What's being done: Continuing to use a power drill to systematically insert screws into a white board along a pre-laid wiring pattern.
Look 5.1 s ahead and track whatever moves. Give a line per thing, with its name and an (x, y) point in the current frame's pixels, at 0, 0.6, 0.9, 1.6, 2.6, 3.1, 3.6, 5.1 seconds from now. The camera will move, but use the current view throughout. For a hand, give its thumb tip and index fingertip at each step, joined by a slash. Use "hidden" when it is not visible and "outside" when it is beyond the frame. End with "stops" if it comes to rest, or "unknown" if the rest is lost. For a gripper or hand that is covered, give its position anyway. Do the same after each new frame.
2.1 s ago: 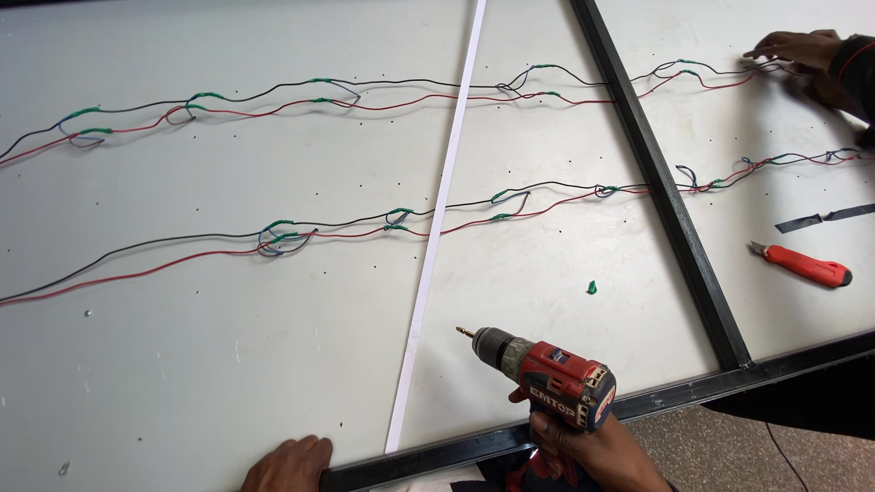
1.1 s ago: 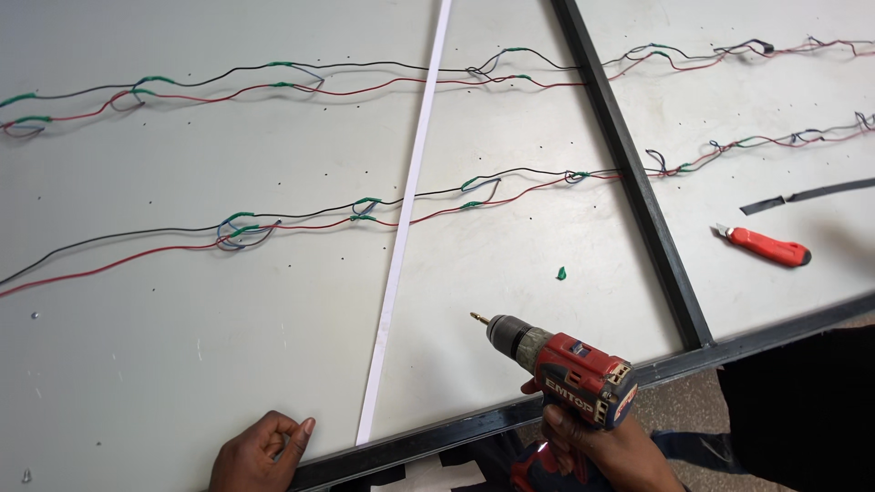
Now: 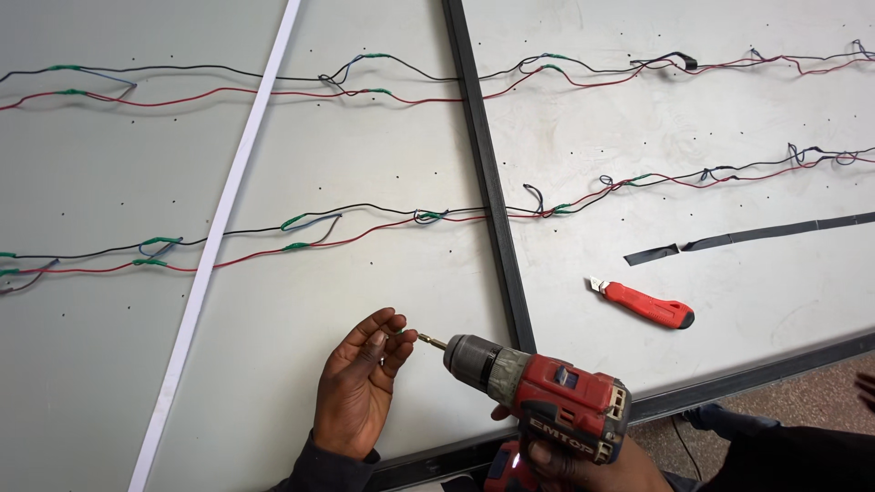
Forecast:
small silver screw: hidden hidden hidden (418, 356) (474, 343) (590, 322) (727, 319) (732, 263)
left hand: (380, 341)/(391, 321) (364, 344)/(387, 331) (373, 358)/(376, 356) (422, 369)/(430, 347) (484, 350)/(492, 355) (599, 330)/(603, 335) (729, 324)/(736, 331) (718, 249)/(723, 266)
right hand: (531, 452)/(513, 410) (509, 439)/(504, 422) (509, 449)/(492, 426) (548, 479)/(526, 434) unknown

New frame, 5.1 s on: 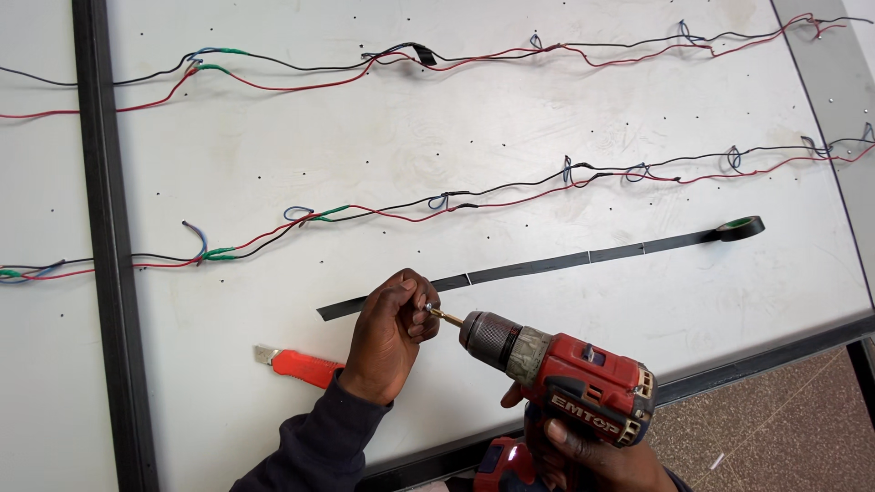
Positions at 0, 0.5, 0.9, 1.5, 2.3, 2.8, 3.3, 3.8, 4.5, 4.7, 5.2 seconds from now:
small silver screw: (428, 307) (429, 299) (437, 294) (420, 294) (421, 306) (423, 320) (415, 320) (404, 320) (408, 320) (405, 317) (401, 324)
left hand: (413, 289)/(416, 311) (417, 287)/(417, 312) (422, 286)/(427, 309) (408, 300)/(415, 300) (419, 312)/(419, 307) (417, 327)/(421, 334) (407, 319)/(409, 330) (395, 319)/(409, 329) (398, 319)/(410, 331) (396, 316)/(409, 329) (391, 321)/(409, 330)
right hand: (542, 426)/(502, 403) (539, 413)/(502, 392) (538, 411)/(508, 390) (530, 411)/(506, 396) (534, 429)/(509, 409) (523, 462)/(502, 431) outside/(493, 409) outside/(464, 439) outside/(484, 440) outside/(497, 472) outside

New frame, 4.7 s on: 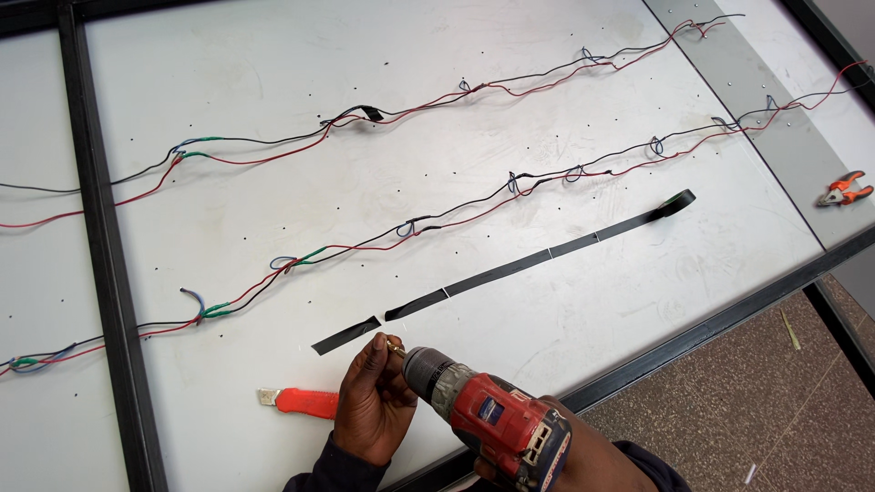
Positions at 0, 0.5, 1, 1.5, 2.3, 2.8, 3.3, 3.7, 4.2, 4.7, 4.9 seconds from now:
small silver screw: (388, 344) (386, 351) (393, 351) (415, 340) (439, 333) (479, 310) (447, 280) (419, 271) (362, 290) (145, 447) outside
left hand: (380, 344)/(394, 354) (376, 349)/(394, 355) (383, 348)/(402, 354) (406, 339)/(424, 345) (433, 333)/(453, 336) (489, 338)/(490, 309) (467, 304)/(457, 277) (442, 293)/(430, 271) (350, 289)/(374, 334) (128, 438)/(181, 461) outside/(98, 483)
right hand: outside/(489, 460) outside/(469, 489) (450, 482)/(456, 455) (488, 449)/(476, 390) (516, 448)/(513, 392) (560, 407)/(557, 398) (536, 351)/(535, 352) (511, 324)/(503, 327) (518, 400)/(498, 343) outside/(265, 479) outside

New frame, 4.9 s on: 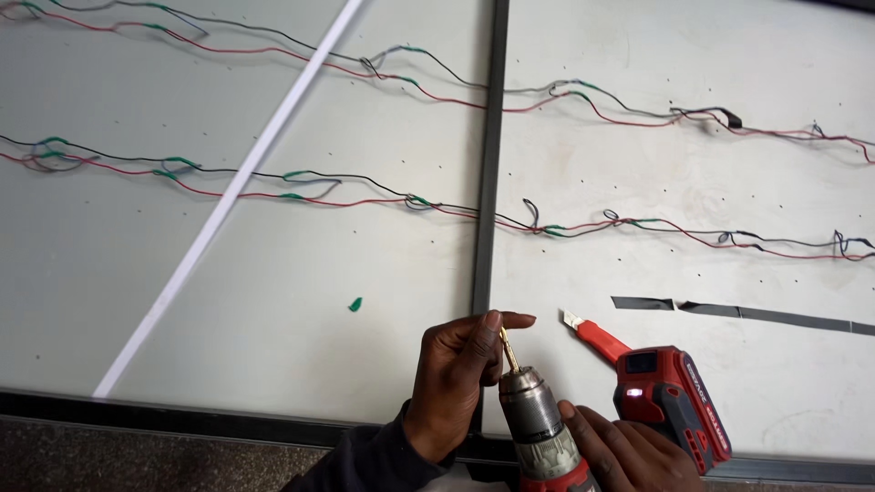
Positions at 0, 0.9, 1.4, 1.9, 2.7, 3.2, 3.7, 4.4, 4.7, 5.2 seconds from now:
small silver screw: (500, 328) (60, 315) outside outside outside outside outside outside outside hidden
left hand: (498, 315)/(536, 326) (100, 307)/(155, 326) outside outside outside outside outside outside outside outside
right hand: (567, 460)/(567, 403) (235, 463)/(235, 396) (123, 437)/(157, 351) outside outside outside outside outside outside outside

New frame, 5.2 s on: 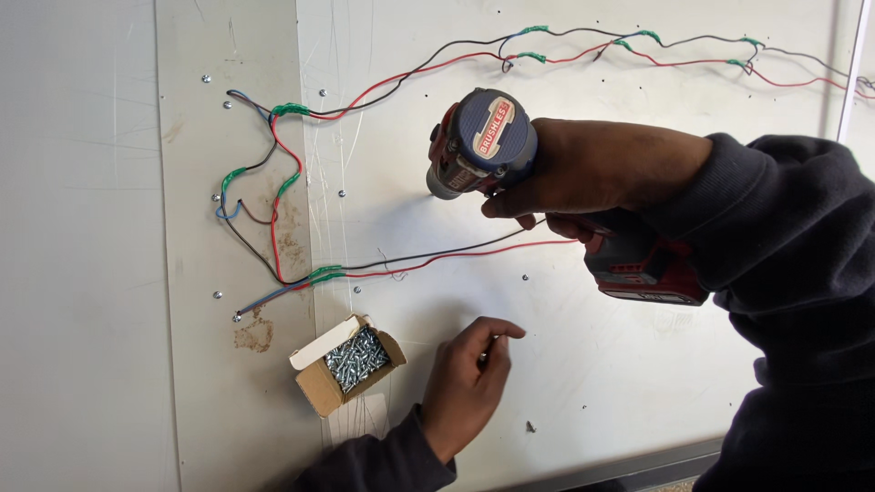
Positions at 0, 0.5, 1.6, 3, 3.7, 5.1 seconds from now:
small silver screw: hidden hidden hidden hidden (467, 312) (559, 335)
left hand: (503, 345)/(522, 344) (490, 345)/(506, 347) (491, 338)/(504, 341) (489, 338)/(502, 339) (471, 323)/(479, 319) (553, 339)/(570, 332)
right hand: (496, 218)/(519, 211) (498, 223)/(526, 218) (496, 226)/(528, 219) (517, 225)/(538, 213) (714, 248)/(701, 234) (675, 460)/(644, 447)

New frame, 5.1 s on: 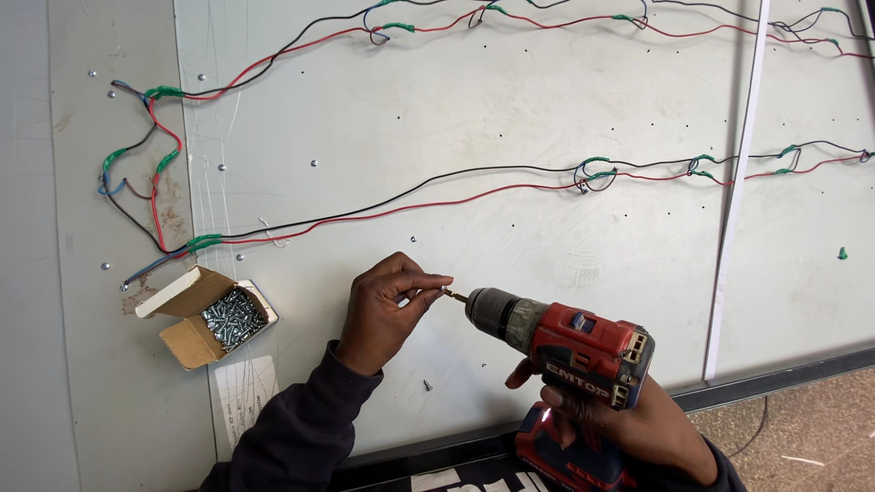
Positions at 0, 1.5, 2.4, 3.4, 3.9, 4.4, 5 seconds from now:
small silver screw: (444, 290) (423, 128) (406, 119) (375, 109) stops
left hand: (441, 295)/(451, 285) (449, 179)/(415, 122) (468, 176)/(408, 133) (476, 206)/(461, 158) stops
right hand: (543, 399)/(523, 392) (458, 191)/(480, 223) (450, 145)/(465, 155) (422, 111)/(439, 118) (418, 115)/(445, 121) (421, 114)/(445, 126) (423, 118)/(442, 116)

